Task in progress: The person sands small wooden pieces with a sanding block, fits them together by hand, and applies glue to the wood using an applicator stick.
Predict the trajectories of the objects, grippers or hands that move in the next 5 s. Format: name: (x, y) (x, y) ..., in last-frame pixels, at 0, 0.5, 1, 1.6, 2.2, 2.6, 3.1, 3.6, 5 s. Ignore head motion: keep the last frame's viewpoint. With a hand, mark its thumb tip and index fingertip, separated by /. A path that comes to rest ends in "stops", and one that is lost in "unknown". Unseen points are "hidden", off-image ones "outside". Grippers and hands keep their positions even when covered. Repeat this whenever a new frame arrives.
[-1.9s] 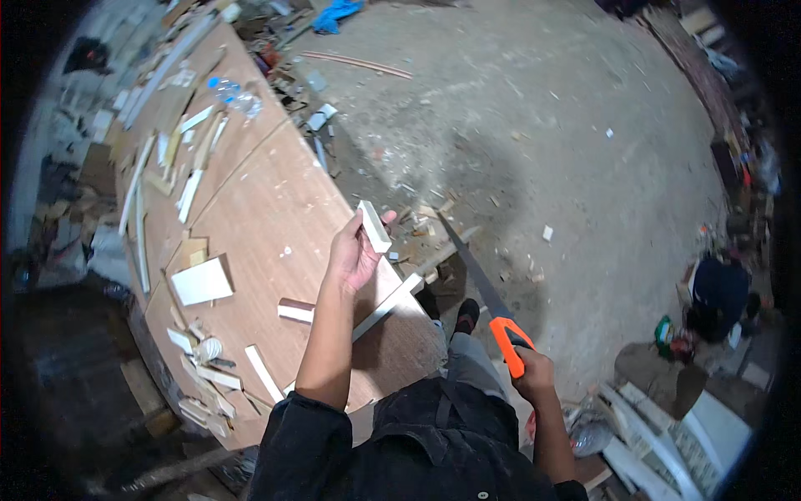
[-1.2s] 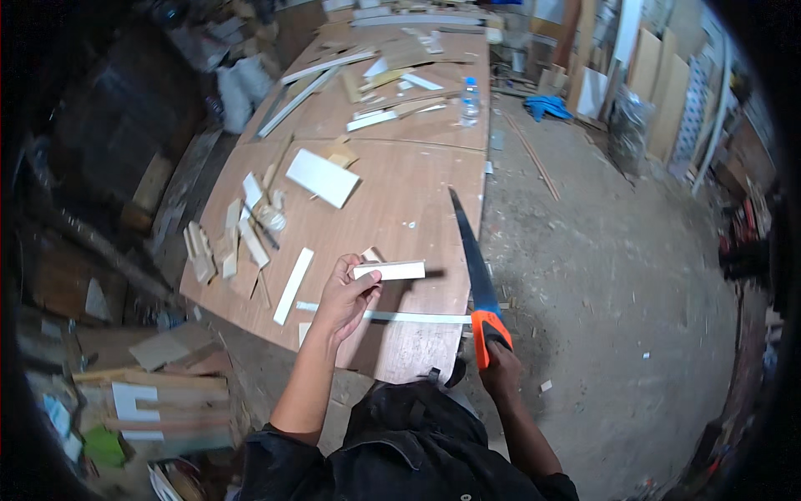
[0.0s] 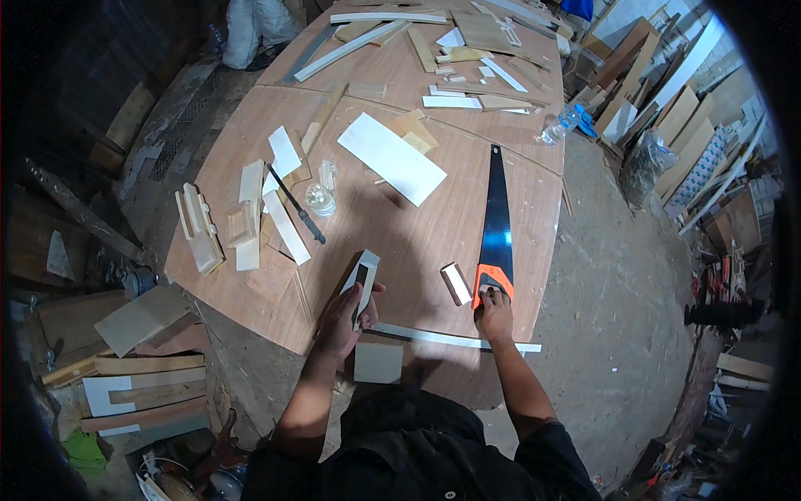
small white wooden piece: (360, 294) (353, 286) (357, 289) (287, 332) (393, 319) (478, 372) (576, 423) (603, 469) (606, 460)
long white wooden strip: (451, 339) (447, 342) (509, 292) (521, 282) (510, 283) stops
sanding block with reddish sandpaper: (457, 284) (457, 284) (457, 284) (457, 284) (466, 279) (546, 364) (621, 436) (644, 460) (635, 478)
left hand: (355, 281)/(379, 291) (347, 276)/(366, 283) (352, 279)/(370, 288) (284, 325)/(297, 327) (379, 323)/(389, 314) (500, 365)/(498, 354) (585, 417)/(578, 410) (613, 458)/(603, 470) (613, 463)/(605, 451)
right hand: (481, 309)/(484, 290) (466, 352)/(470, 337) (518, 351)/(527, 349) (518, 292)/(531, 287) (463, 290)/(473, 265) (538, 389)/(550, 357) (605, 447)/(628, 432) (628, 468)/(644, 462) (624, 487)/(646, 472)

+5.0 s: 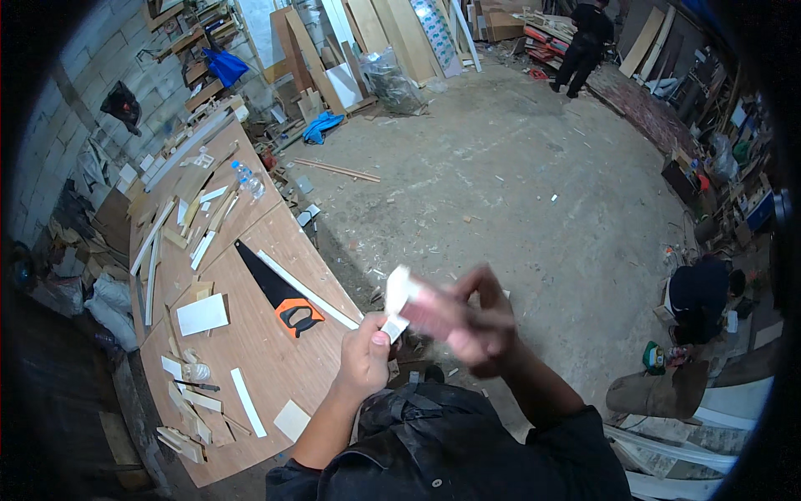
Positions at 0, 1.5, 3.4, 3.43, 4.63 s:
sanding block with reddish sandpaper: (428, 307) (432, 266) (440, 268) (443, 272) (442, 293)
left hand: (381, 328)/(396, 321) (371, 325)/(407, 351) (369, 325)/(407, 333) (370, 327)/(407, 333) (370, 334)/(401, 326)
right hand: (448, 326)/(428, 285) (439, 309)/(424, 272) (445, 301)/(434, 266) (448, 308)/(436, 271) (452, 327)/(443, 286)

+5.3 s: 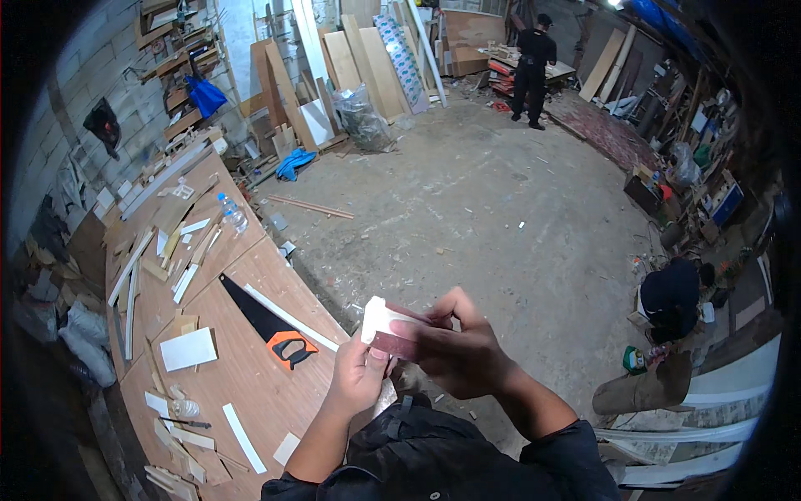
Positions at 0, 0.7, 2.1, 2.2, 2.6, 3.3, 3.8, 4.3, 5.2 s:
small white wooden piece: (389, 363) (353, 357) (367, 331) (365, 330) (366, 325) (333, 299) (359, 320) (364, 319) (416, 336)
sanding block with reddish sandpaper: (403, 332) (370, 328) (403, 297) (399, 293) (398, 297) (428, 315) (390, 296) (382, 295) (414, 306)
left hand: (385, 348)/(396, 330) (371, 349)/(371, 326) (386, 332)/(388, 306) (386, 328)/(389, 301) (383, 320)/(389, 291) (315, 294)/(342, 302) (371, 326)/(359, 302) (360, 311)/(374, 305) (410, 338)/(414, 339)
right hand: (422, 354)/(405, 321) (379, 360)/(363, 318) (412, 330)/(402, 280) (408, 326)/(393, 282) (401, 323)/(393, 281) (430, 339)/(430, 303) (396, 318)/(394, 278) (387, 323)/(382, 281) (422, 329)/(421, 296)

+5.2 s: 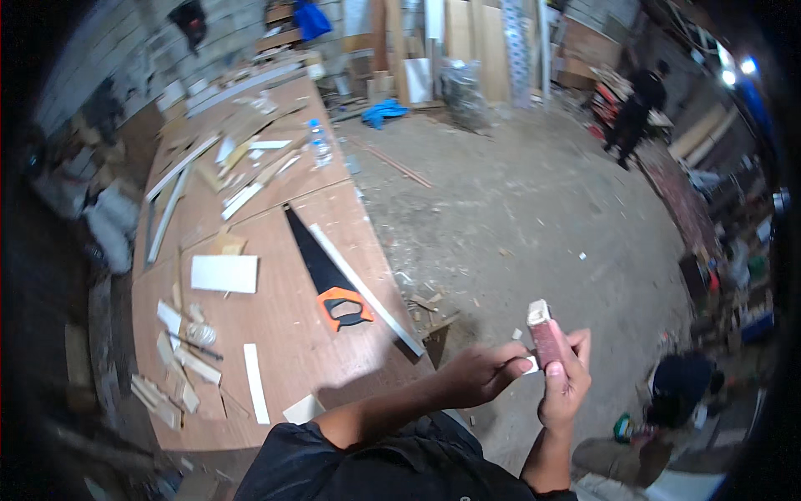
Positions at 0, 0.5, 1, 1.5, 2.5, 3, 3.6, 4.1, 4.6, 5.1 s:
small white wooden piece: (528, 364) (468, 295) (510, 303) (544, 303) (546, 314) (547, 319) (548, 324) (544, 343) (405, 368) (305, 371)
sanding block with reddish sandpaper: (546, 338) (589, 323) (572, 286) (572, 284) (567, 303) (570, 294) (609, 279) (572, 318) (509, 311) (381, 318)
left hand: (526, 367)/(520, 365) (471, 293)/(465, 283) (523, 308)/(506, 288) (553, 307)/(540, 291) (551, 320)/(544, 311) (554, 319)/(542, 312) (541, 313)/(548, 340) (547, 323)/(545, 338) (494, 341)/(497, 333) (296, 361)/(311, 358)
right hand: (550, 366)/(552, 328) (602, 343)/(581, 311) (588, 313)/(577, 271) (582, 310)/(578, 279) (577, 319)/(574, 289) (579, 316)/(576, 285) (619, 299)/(609, 265) (582, 334)/(582, 300) (527, 345)/(515, 313) (387, 327)/(381, 299)

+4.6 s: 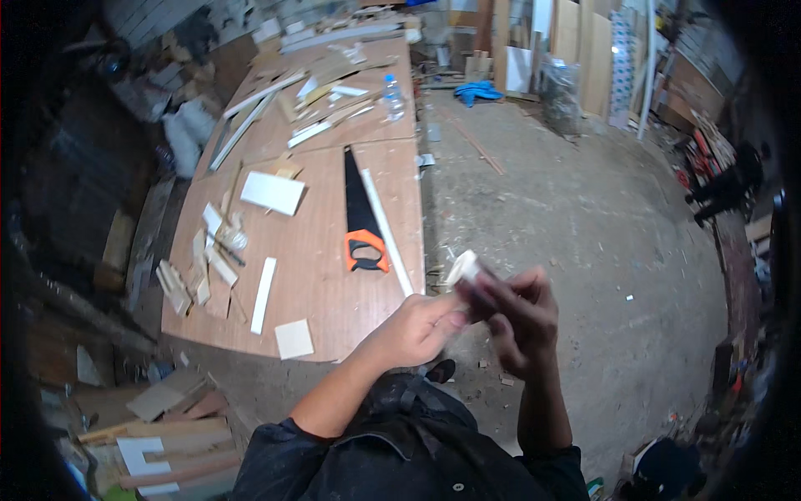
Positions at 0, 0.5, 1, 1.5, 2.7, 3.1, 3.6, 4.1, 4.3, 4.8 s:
small white wooden piece: (368, 308) (293, 286) (257, 299) (272, 285) (284, 331) (285, 350) (285, 350) (284, 347) (281, 346) (280, 332)
sanding block with reddish sandpaper: (482, 286) (383, 266) (340, 290) (315, 281) stops
left hand: (458, 314)/(469, 309) (288, 274)/(303, 277) (250, 294)/(256, 294) (267, 284)/(268, 281) (278, 325)/(279, 324) (280, 344)/(277, 343) (290, 348)/(280, 343) (297, 364)/(284, 363) (294, 362)/(283, 362) (282, 349)/(275, 349)
right hand: (488, 331)/(482, 286) (386, 275)/(390, 248) (340, 302)/(337, 278) (281, 300)/(287, 277) (304, 328)/(307, 323) (316, 333)/(318, 331) (315, 333)/(317, 331) (294, 325)/(285, 319) (282, 325)/(270, 323) (285, 315)/(282, 312)

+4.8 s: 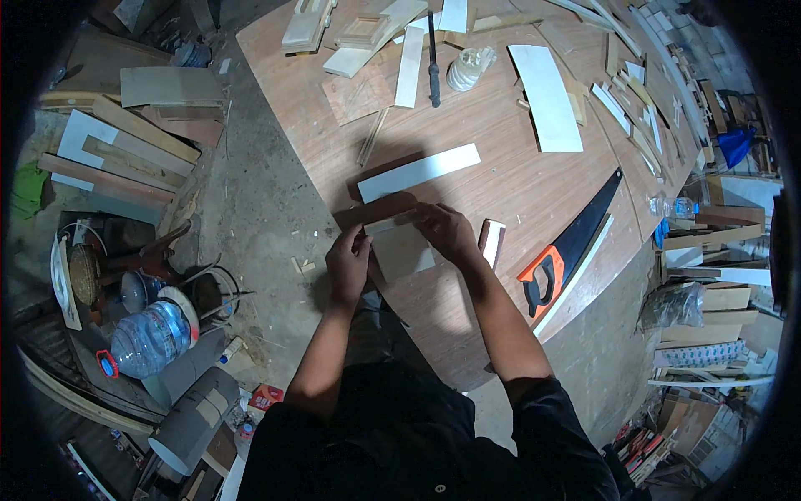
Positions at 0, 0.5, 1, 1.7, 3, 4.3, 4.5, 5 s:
left hand: (368, 240)/(359, 227) (369, 231)/(362, 223) (368, 231)/(365, 228) (367, 232)/(364, 229) (363, 230)/(362, 225) (353, 231)/(353, 227) stops

